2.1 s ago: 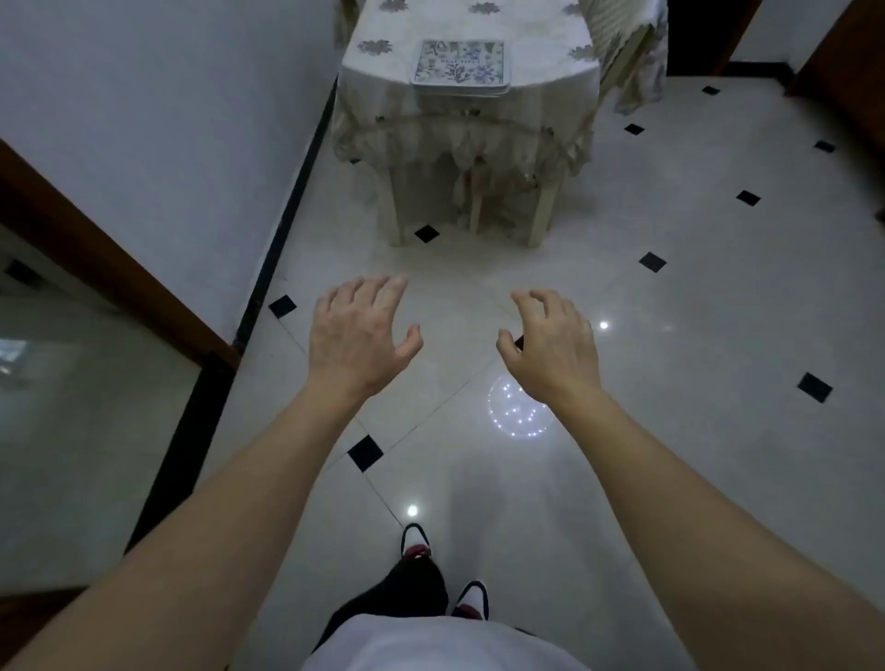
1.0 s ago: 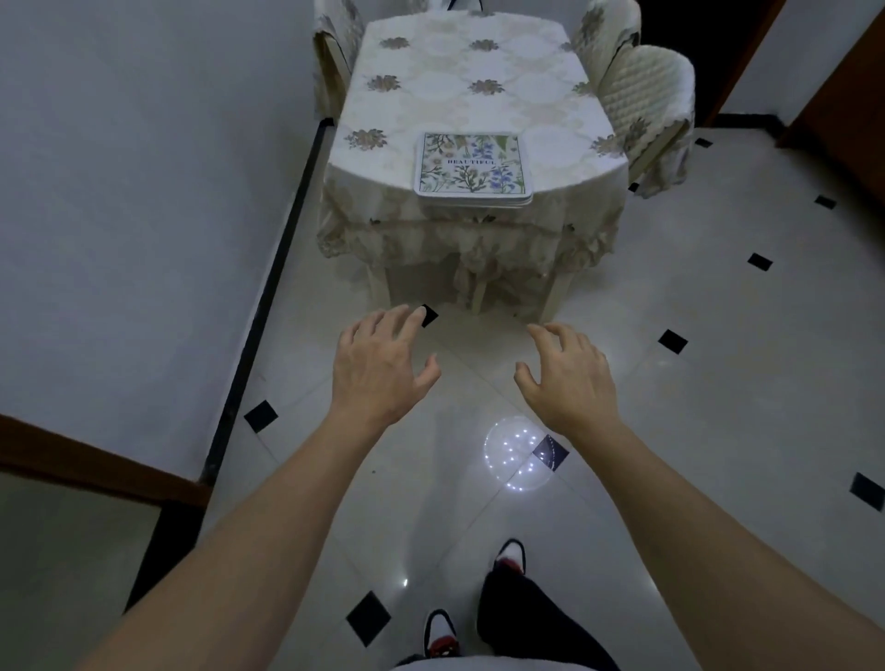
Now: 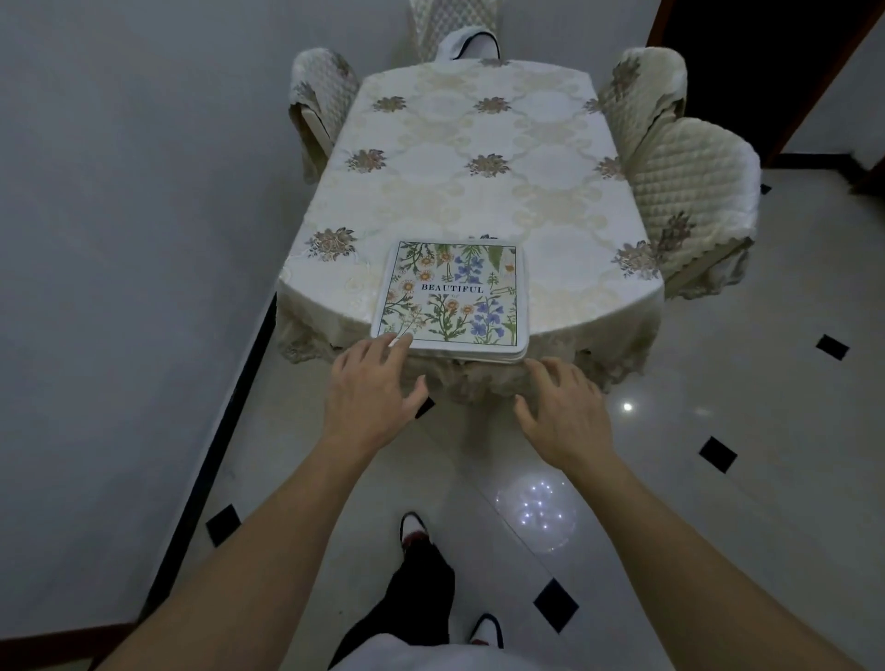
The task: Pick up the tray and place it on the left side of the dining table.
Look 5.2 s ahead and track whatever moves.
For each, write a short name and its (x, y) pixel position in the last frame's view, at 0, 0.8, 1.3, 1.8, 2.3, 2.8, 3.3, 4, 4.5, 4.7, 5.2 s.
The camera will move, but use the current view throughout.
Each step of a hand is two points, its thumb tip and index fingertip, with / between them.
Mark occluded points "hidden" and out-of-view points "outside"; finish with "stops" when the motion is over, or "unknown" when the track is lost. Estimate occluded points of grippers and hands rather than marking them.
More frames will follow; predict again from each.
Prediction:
white wildflower tray marked BEAUTIFUL: (452, 293) (452, 293) (451, 290) (452, 292) (455, 267) (474, 226) (543, 260) (660, 334) (850, 334) outside outside
left hand: (419, 380)/(403, 341) (399, 259)/(385, 243) (406, 270)/(384, 261) (401, 278)/(384, 276) (405, 248)/(403, 247) (416, 206)/(417, 204) (497, 209)/(496, 212) (627, 259)/(625, 262) (803, 260)/(801, 261) (861, 252)/(857, 254) outside
right hand: (520, 403)/(531, 370) (495, 296)/(510, 281) (507, 294)/(520, 289) (508, 285)/(522, 286) (517, 258)/(515, 259) (542, 215)/(541, 218) (613, 277)/(618, 281) (734, 393)/(734, 400) outside outside outside

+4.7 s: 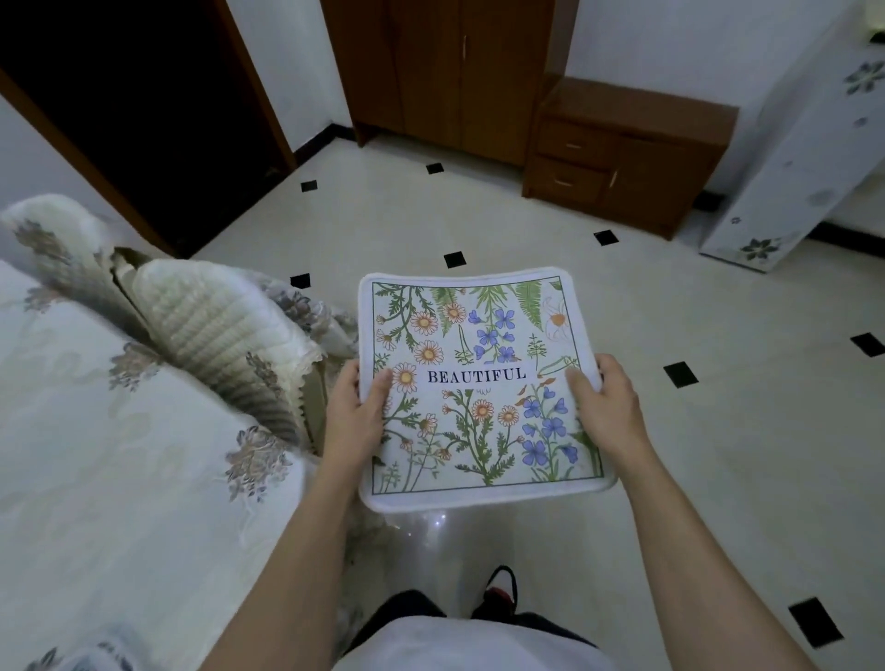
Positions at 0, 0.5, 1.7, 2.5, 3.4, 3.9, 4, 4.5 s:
white wildflower tray marked BEAUTIFUL: (478, 385) (461, 280) (327, 94) (220, 90) (53, 108) outside outside outside
left hand: (385, 373)/(384, 370) (386, 274)/(387, 276) (280, 103)/(281, 108) (182, 101)/(180, 105) (11, 120)/(14, 126) outside outside outside
right hand: (574, 371)/(574, 369) (536, 265)/(535, 270) (363, 76)/(365, 76) (244, 72)/(246, 77) (78, 90)/(80, 93) outside outside outside

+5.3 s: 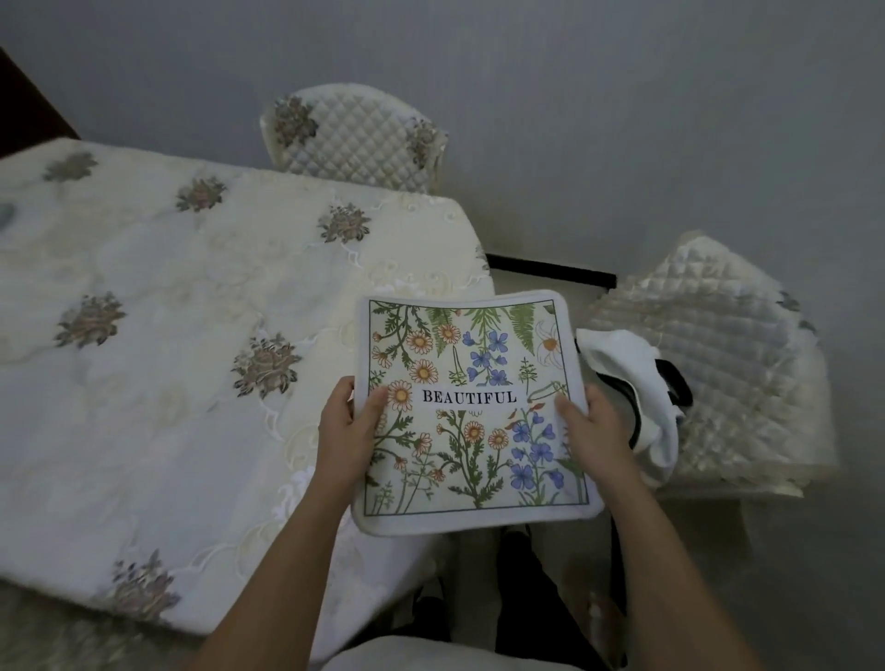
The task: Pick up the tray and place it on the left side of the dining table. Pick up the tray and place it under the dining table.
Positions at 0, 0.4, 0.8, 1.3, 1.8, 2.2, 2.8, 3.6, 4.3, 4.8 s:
white wildflower tray marked BEAUTIFUL: (470, 404) (450, 339) (412, 339) (405, 365) (407, 368) (395, 374) stops
left hand: (382, 387)/(380, 387) (370, 358)/(365, 357) (370, 388)/(352, 393) (389, 422)/(370, 428) (389, 426)/(375, 435) (395, 399)/(359, 390) (390, 396)/(344, 398) (344, 373)/(289, 354) (193, 536)/(112, 535) outside
right hand: (558, 396)/(552, 392) (511, 307)/(507, 309) (438, 282)/(441, 283) (421, 306)/(420, 306) (426, 311)/(423, 307) (407, 332)/(393, 319) (404, 346)/(377, 319) (374, 312)/(356, 284) (231, 469)/(206, 435) outside

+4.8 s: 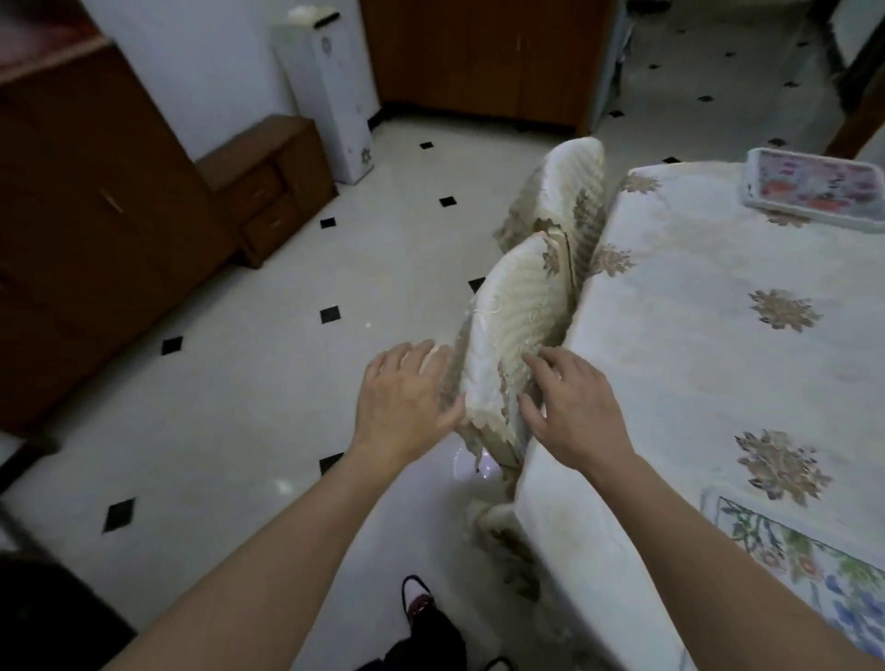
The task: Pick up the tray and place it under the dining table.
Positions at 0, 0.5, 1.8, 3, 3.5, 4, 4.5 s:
left hand: (457, 395)/(438, 354) (333, 346)/(317, 316) (382, 154)/(379, 141) (497, 62)/(503, 58) (569, 57)/(577, 56) (660, 45)/(670, 44) (736, 43)/(748, 44)
right hand: (526, 397)/(532, 367) (394, 336)/(401, 309) (409, 156)/(420, 154) (515, 68)/(528, 75) (586, 73)/(599, 76) (678, 63)/(693, 63) (749, 61)/(766, 63)

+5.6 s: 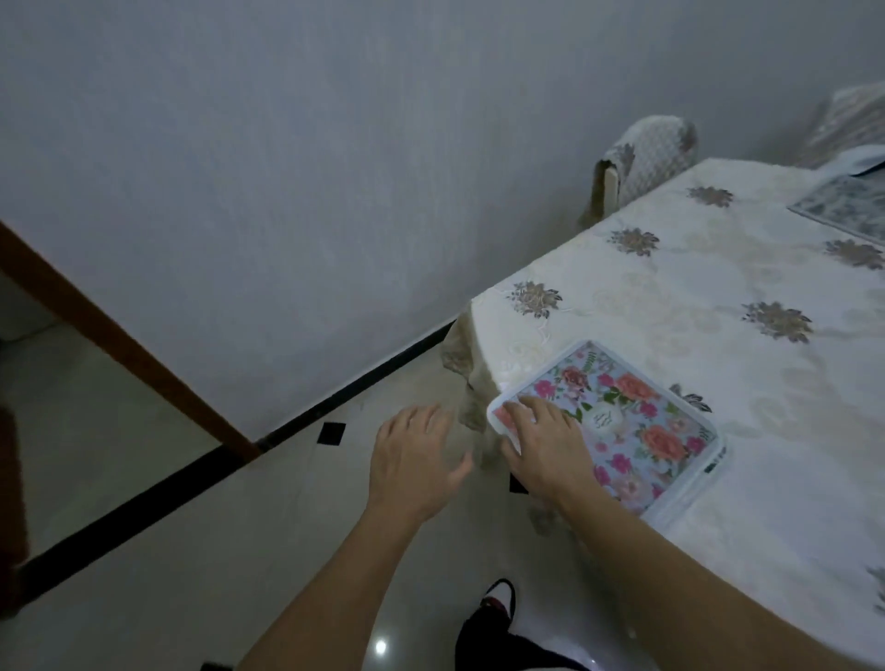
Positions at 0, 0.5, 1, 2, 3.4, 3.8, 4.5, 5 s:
blue tray with pink roses: (604, 419) (604, 419) (604, 419) (602, 423) (641, 345) (551, 312) (376, 280) (350, 220)
left hand: (467, 457)/(446, 422) (541, 375)/(532, 350) (570, 375)/(568, 351) (557, 375)/(553, 369) (588, 289)/(588, 292) (493, 272)/(492, 273) (311, 269)/(312, 270) (300, 204)/(299, 205)
right hand: (506, 443)/(512, 422) (599, 398)/(611, 391) (660, 477)/(684, 483) (670, 479)/(703, 492) (745, 375)/(737, 384) (635, 315)/(631, 323) (437, 260)/(440, 264) (400, 209)/(407, 213)

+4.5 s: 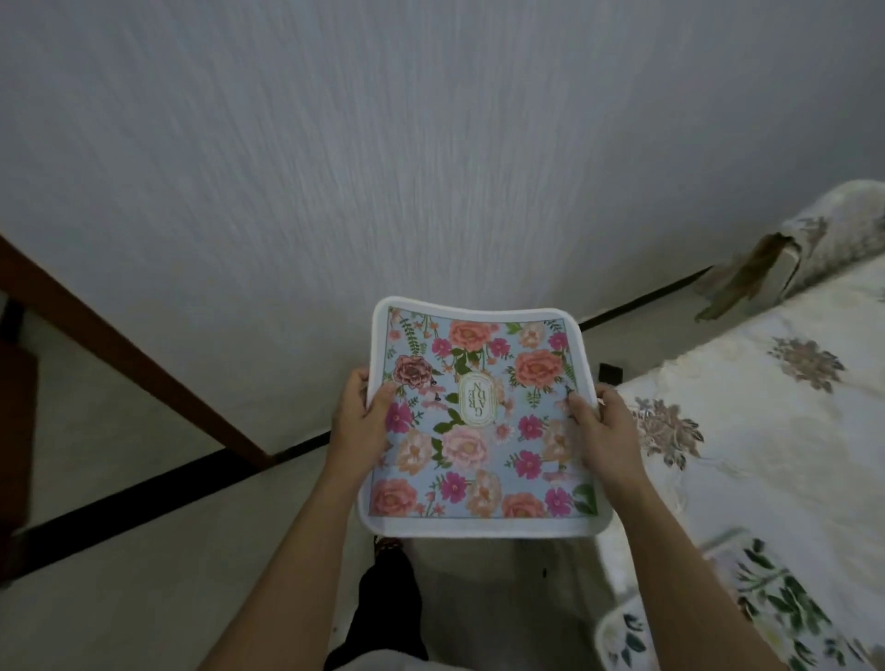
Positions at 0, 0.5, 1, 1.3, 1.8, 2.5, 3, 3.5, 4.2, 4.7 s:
blue tray with pink roses: (477, 412) (457, 305) (515, 271) (575, 244) (668, 215) (785, 172) (862, 170) outside outside (884, 345)
left hand: (389, 382)/(390, 386) (382, 250)/(381, 253) (466, 204)/(463, 206) (542, 177)/(540, 177) (646, 147)/(643, 149) (772, 109)/(768, 110) (861, 105)/(858, 105) outside outside outside
right hand: (573, 398)/(574, 402) (520, 287)/(525, 291) (576, 262)/(582, 268) (640, 234)/(641, 240) (738, 205)/(738, 208) (849, 156)/(852, 159) outside outside outside outside

